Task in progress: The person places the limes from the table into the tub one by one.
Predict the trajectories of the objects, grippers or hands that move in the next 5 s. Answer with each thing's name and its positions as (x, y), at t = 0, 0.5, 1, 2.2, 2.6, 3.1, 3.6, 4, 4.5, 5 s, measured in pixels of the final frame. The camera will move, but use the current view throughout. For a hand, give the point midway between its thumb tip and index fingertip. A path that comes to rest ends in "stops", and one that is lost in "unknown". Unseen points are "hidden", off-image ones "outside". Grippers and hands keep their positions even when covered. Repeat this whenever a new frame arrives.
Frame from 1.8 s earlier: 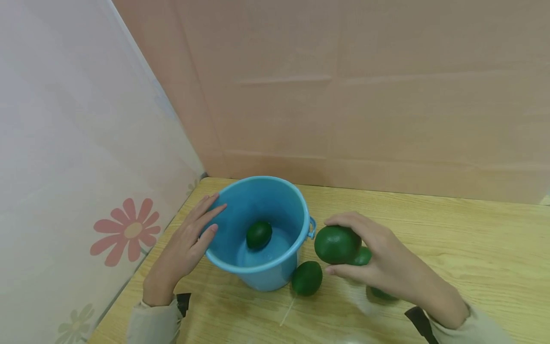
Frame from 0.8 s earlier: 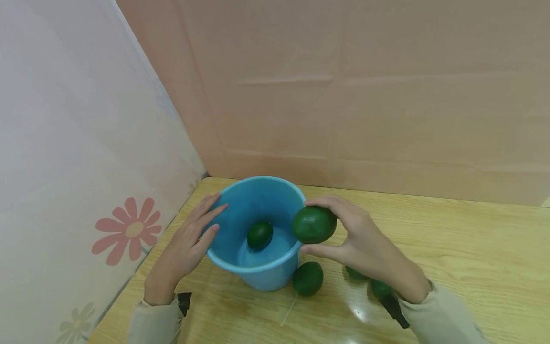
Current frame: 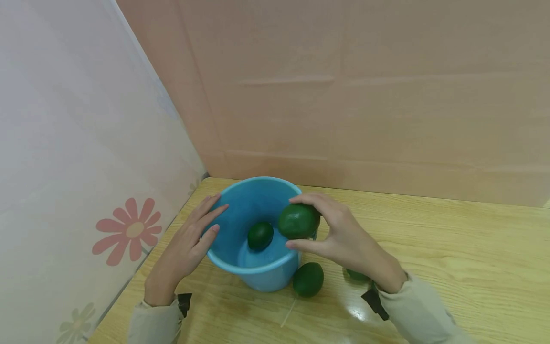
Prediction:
green lime: (298, 222) (291, 218) (284, 215) (277, 225) (274, 227) (274, 229) (273, 229) (270, 228) (253, 255) (253, 255)
right hand: (294, 228) (286, 224) (277, 223) (270, 232) (269, 233) (270, 235) (268, 236) (268, 234) (268, 231) (272, 229)

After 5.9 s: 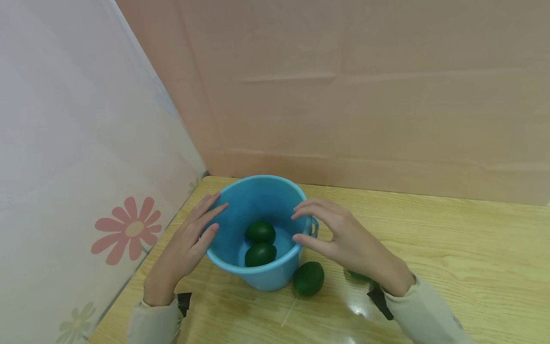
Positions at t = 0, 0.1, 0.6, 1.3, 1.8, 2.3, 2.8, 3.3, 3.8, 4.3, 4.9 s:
right hand: (298, 235) (301, 236) (308, 240) (315, 251) (317, 254) (320, 260) (318, 267) (314, 271) (310, 278) (309, 281) (307, 285)

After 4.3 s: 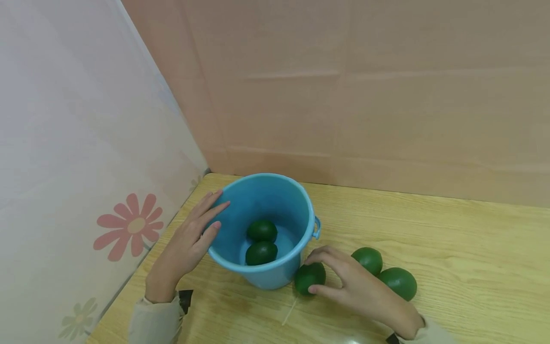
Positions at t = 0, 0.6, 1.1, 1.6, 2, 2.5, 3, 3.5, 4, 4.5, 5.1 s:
green lime: (310, 278) (310, 279) (309, 282) (308, 290) (311, 298) (311, 305) (316, 297) (322, 289) (329, 286) (340, 276) (344, 259)
right hand: (311, 281) (309, 285) (310, 289) (308, 298) (310, 306) (306, 317) (312, 307) (319, 299) (324, 296) (335, 287) (340, 264)

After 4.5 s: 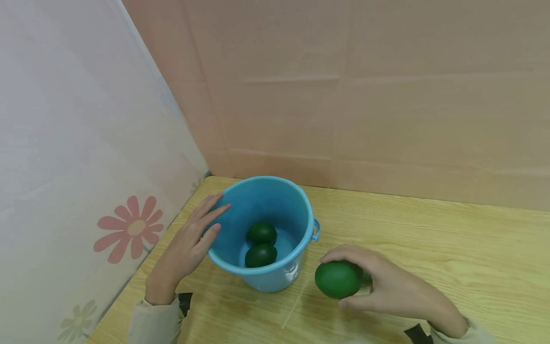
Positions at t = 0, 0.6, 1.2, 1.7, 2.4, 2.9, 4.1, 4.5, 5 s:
green lime: (339, 278) (343, 260) (338, 248) (326, 237) (310, 228) (301, 227) (283, 220) stops
right hand: (334, 289) (339, 266) (333, 254) (322, 243) (306, 234) (296, 233) (277, 227) stops

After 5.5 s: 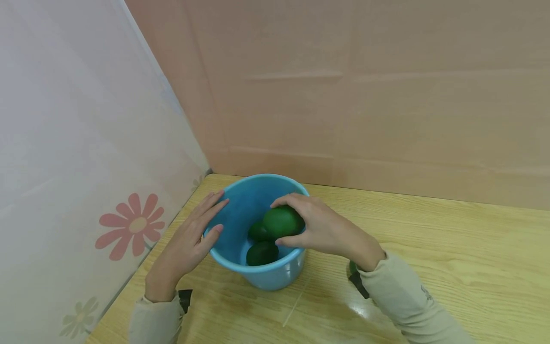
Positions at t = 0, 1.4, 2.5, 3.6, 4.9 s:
green lime: (283, 223) (281, 228) (282, 250) stops
right hand: (278, 228) (278, 232) (277, 229) (296, 226) (343, 242)

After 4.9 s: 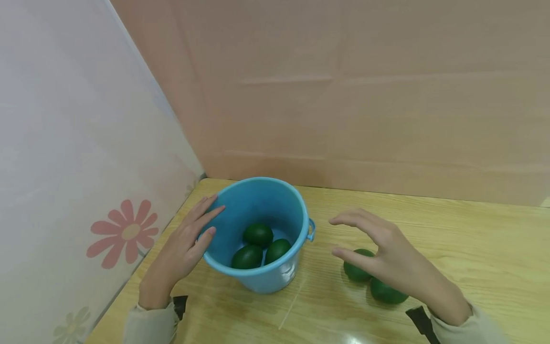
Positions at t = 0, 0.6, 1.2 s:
right hand: (337, 242) (360, 253) (376, 271)

